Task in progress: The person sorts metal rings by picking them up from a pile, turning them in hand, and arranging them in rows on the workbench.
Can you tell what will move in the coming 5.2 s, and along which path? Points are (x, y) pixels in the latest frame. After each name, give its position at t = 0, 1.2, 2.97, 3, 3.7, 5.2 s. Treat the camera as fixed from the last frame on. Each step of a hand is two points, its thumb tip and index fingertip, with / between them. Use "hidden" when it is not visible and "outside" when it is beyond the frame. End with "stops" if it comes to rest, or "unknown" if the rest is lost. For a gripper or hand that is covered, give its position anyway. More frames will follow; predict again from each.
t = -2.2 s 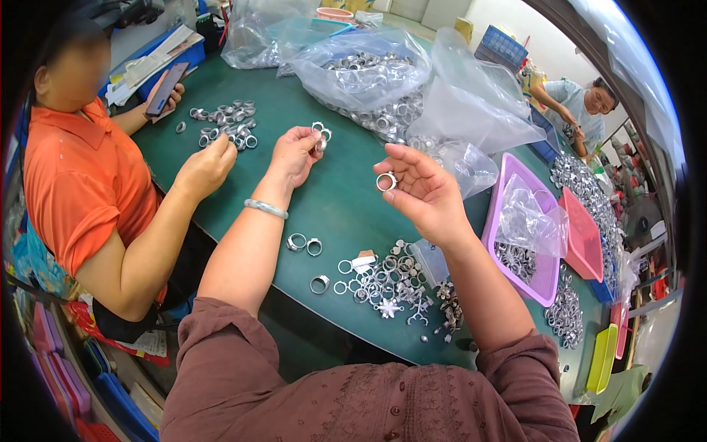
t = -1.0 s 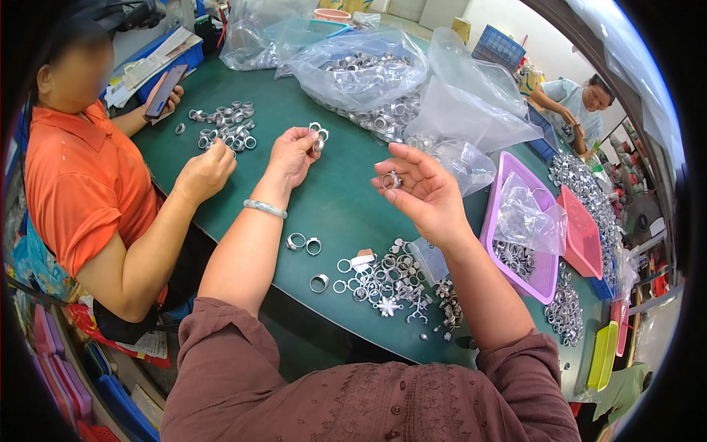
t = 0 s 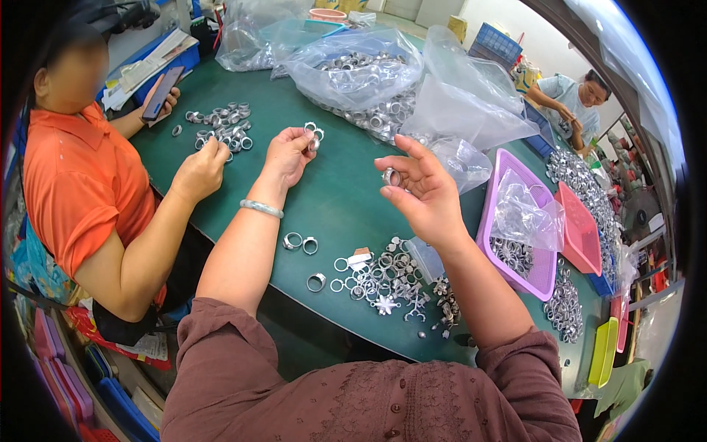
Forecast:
silver ring: (391, 177) (397, 177) (385, 177) (391, 176) (535, 295) (556, 347)
small bunch of silver rings: (314, 136) (309, 133) (292, 161) (292, 162) hidden (519, 344)
left hand: (313, 130)/(309, 130) (306, 127)/(306, 126) (294, 136)/(304, 140) (290, 136)/(301, 140) (312, 141)/(299, 132) (525, 347)/(526, 345)
right hand: (386, 192)/(397, 137) (399, 186)/(396, 146) (368, 161)/(370, 168) (376, 161)/(377, 168) (550, 295)/(540, 285) (549, 378)/(554, 372)

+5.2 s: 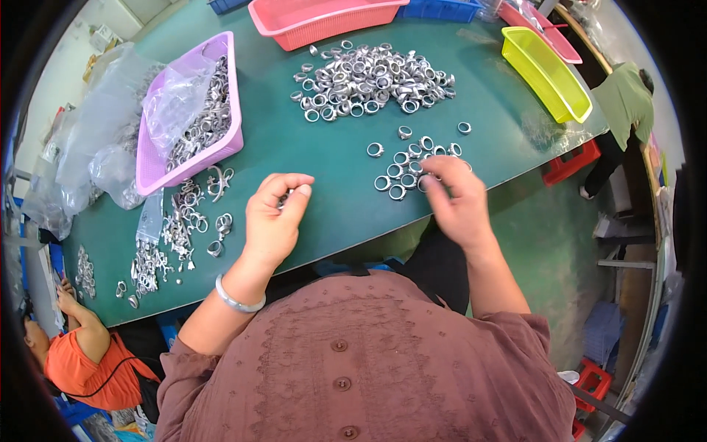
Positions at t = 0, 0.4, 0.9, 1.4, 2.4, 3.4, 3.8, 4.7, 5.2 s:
silver ring: (404, 133) (404, 133) (352, 150) (299, 187) (300, 195) (231, 226) (70, 292) (63, 281) (61, 285)
small bunch of silver rings: (285, 199) (323, 194) hidden hidden hidden hidden hidden hidden hidden
left hand: (307, 190)/(311, 185) (333, 194)/(333, 175) (330, 180)/(333, 164) (291, 186)/(304, 189) (306, 194)/(314, 171) (260, 203)/(274, 183) (107, 247)/(110, 234) (80, 243)/(80, 234) (81, 242)/(81, 233)
right hand: (427, 181)/(426, 168) (425, 138)/(423, 129) (356, 164)/(360, 150) (317, 196)/(312, 173) (367, 176)/(367, 140) (308, 205)/(289, 198) (140, 238)/(119, 243) (100, 234)/(84, 236) (99, 235)/(85, 235)

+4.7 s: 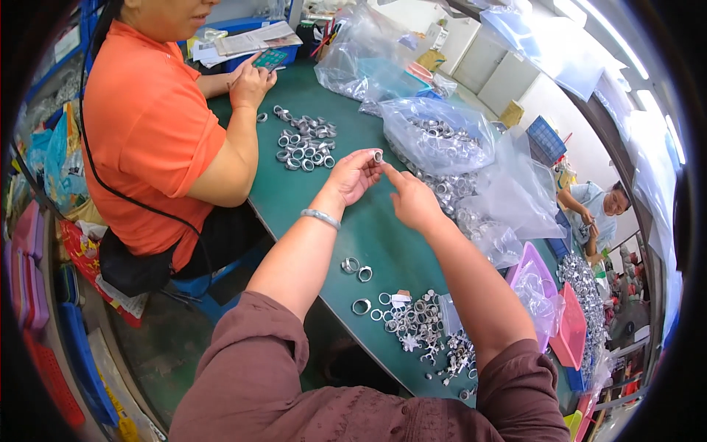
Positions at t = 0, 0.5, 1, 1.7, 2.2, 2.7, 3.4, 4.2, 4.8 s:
silver ring: (378, 157) (381, 155) (394, 156) (397, 155) (398, 154) (398, 154) (398, 154) (398, 154) (433, 215)
left hand: (371, 150)/(381, 150) (372, 152)/(381, 151) (383, 188)/(378, 187) (355, 184)/(347, 179) (360, 144)/(370, 143) (340, 132)/(369, 148) (349, 139)/(364, 145) (351, 145)/(370, 150) (360, 157)/(373, 166)
right hand: (393, 195)/(385, 163) (391, 194)/(384, 162) (397, 216)/(392, 197) (426, 321)/(420, 296) (435, 347)/(429, 324) (441, 366)/(436, 344) (438, 370)/(434, 348) (439, 370)/(436, 349) (445, 381)/(442, 359)

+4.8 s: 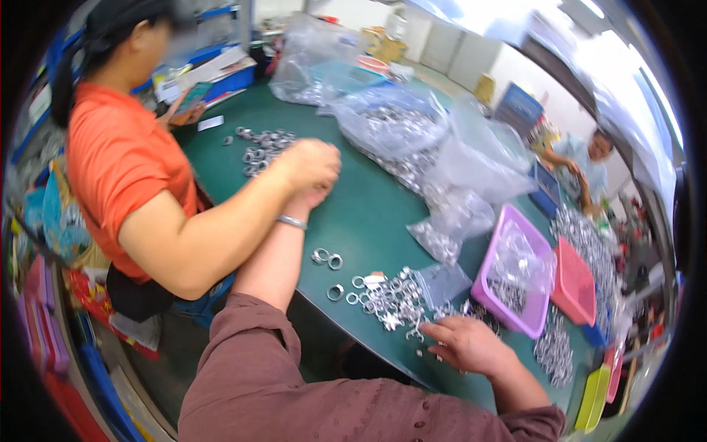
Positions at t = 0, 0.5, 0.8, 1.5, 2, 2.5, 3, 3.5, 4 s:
silver ring: (360, 185) (394, 208) hidden hidden hidden hidden hidden hidden hidden
left hand: (318, 154)/(331, 159) (372, 165)/(376, 170) (485, 374)/(494, 376) (497, 407)/(508, 401) (501, 403)/(515, 390) (507, 394)/(518, 378) (514, 404)/(529, 383) (518, 404)/(533, 381) (506, 397)/(522, 374)
right hand: (435, 351)/(427, 329) (462, 430)/(458, 426) (416, 415)/(416, 409) (408, 425)/(405, 419) (429, 413)/(428, 407) (483, 419)/(485, 411) (550, 425)/(552, 421) (547, 405)/(552, 400) (536, 419)/(549, 401)

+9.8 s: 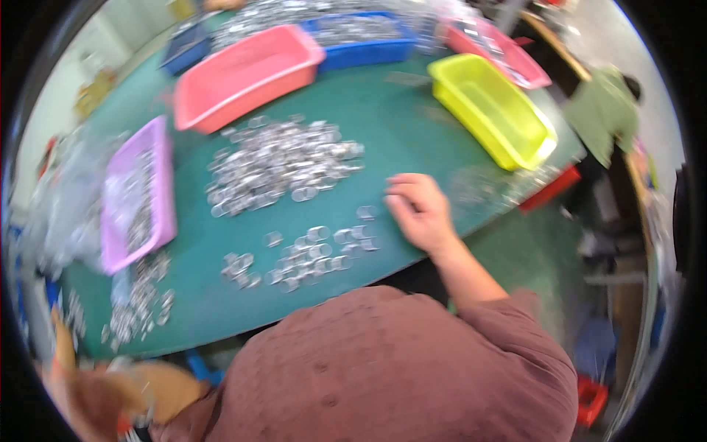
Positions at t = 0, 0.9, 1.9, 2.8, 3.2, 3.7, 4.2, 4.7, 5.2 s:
small bunch of silver rings: (240, 270) (240, 270) (240, 270) (240, 270) (240, 270) (240, 270) (240, 270) (246, 265) (254, 262)
silver ring: (273, 239) (273, 239) (273, 239) (273, 239) (273, 239) (273, 239) (273, 239) (276, 238) (272, 221)
right hand: (393, 201)/(397, 194) (411, 194)/(408, 190) (410, 194)/(407, 189) (414, 186)/(412, 184) (409, 184)/(409, 182) (411, 191)/(408, 187) (382, 198)/(376, 190) (293, 240)/(285, 227) (333, 245)/(319, 235)

